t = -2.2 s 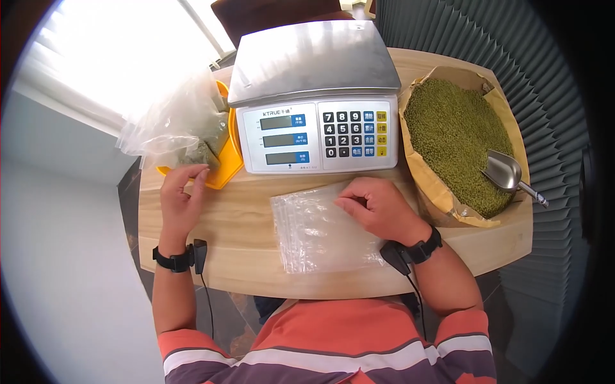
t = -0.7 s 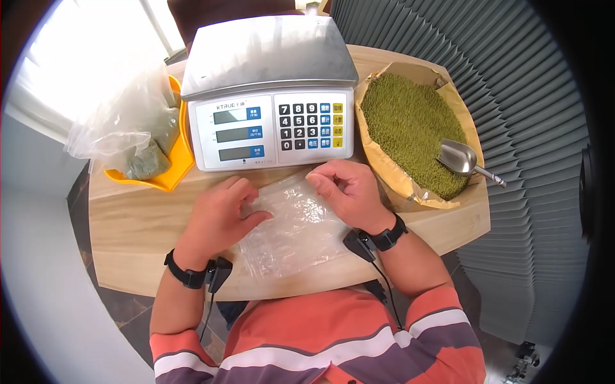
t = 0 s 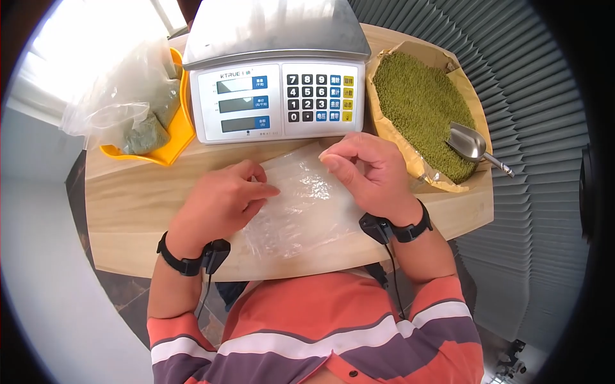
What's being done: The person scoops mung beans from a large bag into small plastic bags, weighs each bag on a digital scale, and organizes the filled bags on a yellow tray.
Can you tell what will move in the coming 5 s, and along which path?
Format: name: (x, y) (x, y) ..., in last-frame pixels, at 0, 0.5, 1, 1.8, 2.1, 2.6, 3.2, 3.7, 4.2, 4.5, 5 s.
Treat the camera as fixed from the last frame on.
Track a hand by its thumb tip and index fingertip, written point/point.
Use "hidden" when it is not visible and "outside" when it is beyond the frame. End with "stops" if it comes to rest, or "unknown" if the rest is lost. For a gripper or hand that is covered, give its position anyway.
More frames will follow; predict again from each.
metal scoop: (469, 144) (469, 144) (469, 144) (469, 144) (470, 145) (478, 124) (413, 101) (454, 126) (469, 108) (471, 102) (487, 133)
clear zip bag: (303, 197) (319, 189) (344, 194) (400, 133) (485, 70) (447, 66) (442, 66) (448, 66) (452, 65) (454, 76) (437, 87)
left hand: (257, 199)/(272, 194) (276, 212)/(278, 206) (311, 252)/(304, 248) (330, 148)/(332, 146) (442, 52)/(444, 51) (424, 66)/(418, 61) (421, 60)/(407, 58) (431, 70)/(419, 68) (453, 94)/(438, 91) (445, 92)/(434, 89) (422, 70)/(412, 74)
right hand: (327, 161)/(327, 161) (371, 211)/(375, 191) (369, 245)/(371, 248) (477, 214)/(491, 193) (500, 161)/(504, 157) (510, 142)/(506, 135) (445, 124)/(444, 119) (484, 160)/(482, 159) (496, 141)/(494, 141) (504, 129)/(505, 128) (513, 150)/(513, 145)

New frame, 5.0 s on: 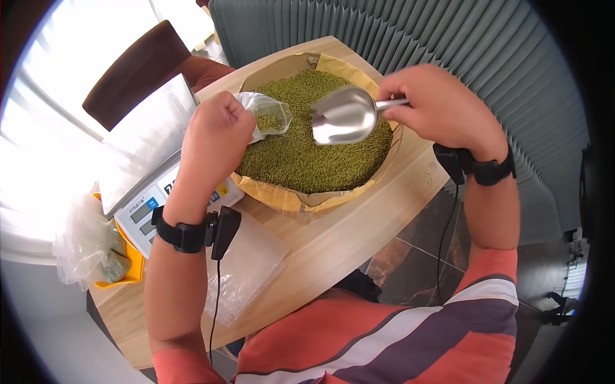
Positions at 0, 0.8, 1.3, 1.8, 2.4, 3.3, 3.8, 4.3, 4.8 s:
metal scoop: (347, 115) (333, 136) (292, 112) (357, 113) (359, 133) stops
clear zip bag: (264, 117) (266, 118) (254, 111) (255, 116) (257, 121) (294, 124) (287, 115) (287, 115) (288, 120)
right hand: (389, 108)/(390, 100) (372, 145)/(371, 139) (338, 114)/(339, 106) (395, 114)/(396, 108) (307, 135)/(300, 129) (342, 86)/(342, 86) (340, 90)/(337, 78) (339, 88)/(348, 91) (337, 100)/(344, 99)

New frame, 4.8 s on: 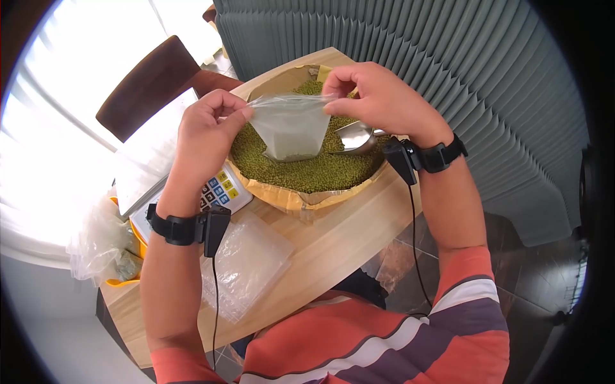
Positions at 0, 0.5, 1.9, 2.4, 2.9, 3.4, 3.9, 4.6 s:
clear zip bag: (290, 128) (293, 128) (202, 82) (137, 131) stops
left hand: (249, 112)/(245, 112) (262, 112)/(255, 110) (96, 153)/(101, 140) (143, 252)/(145, 248) (172, 254)/(175, 264) (173, 253)/(177, 262) (172, 251)/(175, 261) (126, 264)/(124, 265)
right hand: (328, 106)/(335, 104) (314, 108)/(320, 107) (166, 58)/(177, 51) (104, 110)/(110, 104) (223, 267)/(222, 263) (226, 258)/(226, 256) (226, 260)/(227, 258) (228, 259)/(231, 256)

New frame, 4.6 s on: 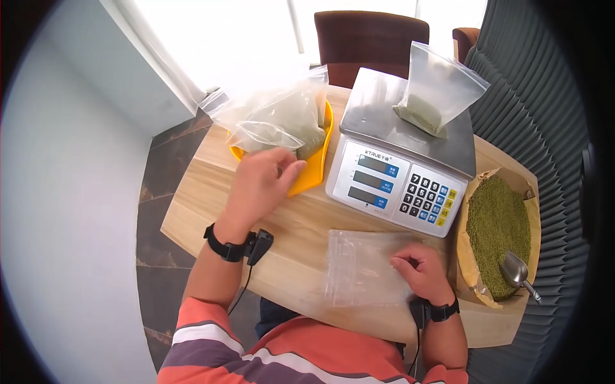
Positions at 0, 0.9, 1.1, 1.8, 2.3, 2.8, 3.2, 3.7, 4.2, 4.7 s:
clear zip bag: (437, 92) (437, 92) (437, 92) (298, 93) (245, 120) (244, 128) stops
left hand: (301, 169)/(294, 166) (317, 108)/(314, 98) (417, 67)/(408, 35) (267, 52)/(264, 48) (214, 94)/(213, 96) (226, 100)/(225, 98) (236, 155)/(236, 156) (235, 145)/(232, 141) (248, 178)/(245, 176) (346, 264)/(361, 262)

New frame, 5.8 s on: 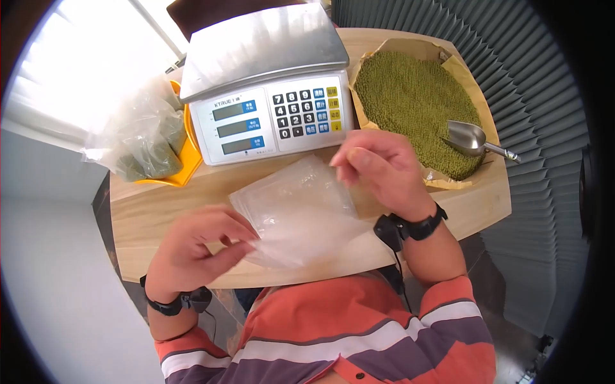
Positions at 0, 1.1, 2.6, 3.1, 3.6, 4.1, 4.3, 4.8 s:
metal scoop: (469, 139) (469, 139) (447, 73) (420, 78) (464, 98) (463, 110) (458, 108) (461, 84)
clear zip bag: (306, 230) (411, 93) (373, 67) (374, 53) (395, 63) (404, 67) (403, 70) (406, 80)
left hand: (252, 258)/(255, 254) (420, 122)/(417, 119) (389, 82)/(379, 84) (382, 58)/(373, 65) (405, 70)/(397, 77) (428, 85)/(419, 92) (431, 89)/(423, 96) (416, 65)/(412, 73)
right hand: (347, 153)/(334, 168) (433, 125)/(447, 84) (476, 85)/(473, 83) (442, 96)/(448, 94) (487, 128)/(491, 126) (486, 136)/(489, 133) (483, 128)/(482, 124) (490, 96)/(487, 88)

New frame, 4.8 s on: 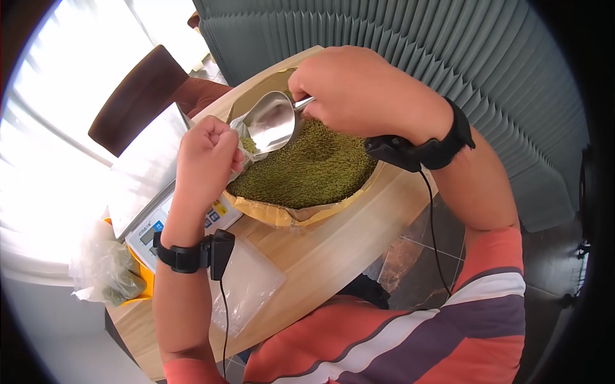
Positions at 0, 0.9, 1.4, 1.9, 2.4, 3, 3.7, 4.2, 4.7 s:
metal scoop: (271, 122) (302, 123) (271, 126) (339, 128) (340, 136) (341, 146) stops
clear zip bag: (241, 146) (235, 149) (237, 152) (238, 148) (240, 149) (237, 125) (281, 122) (257, 135) (242, 130)
left hand: (232, 134)/(233, 143) (211, 143)/(213, 153) (220, 142)/(220, 151) (215, 144)/(218, 153) (219, 144)/(218, 151) (193, 111)/(189, 113) (226, 126)/(220, 124) (225, 106)/(217, 111) (189, 114)/(183, 112)
right hand: (315, 102)/(312, 95) (335, 126)/(340, 120) (313, 120)/(319, 111) (377, 124)/(380, 116) (295, 141)/(276, 134) (280, 81)/(283, 79) (306, 68)/(313, 67) (297, 94)/(307, 87) (292, 80)/(294, 73)

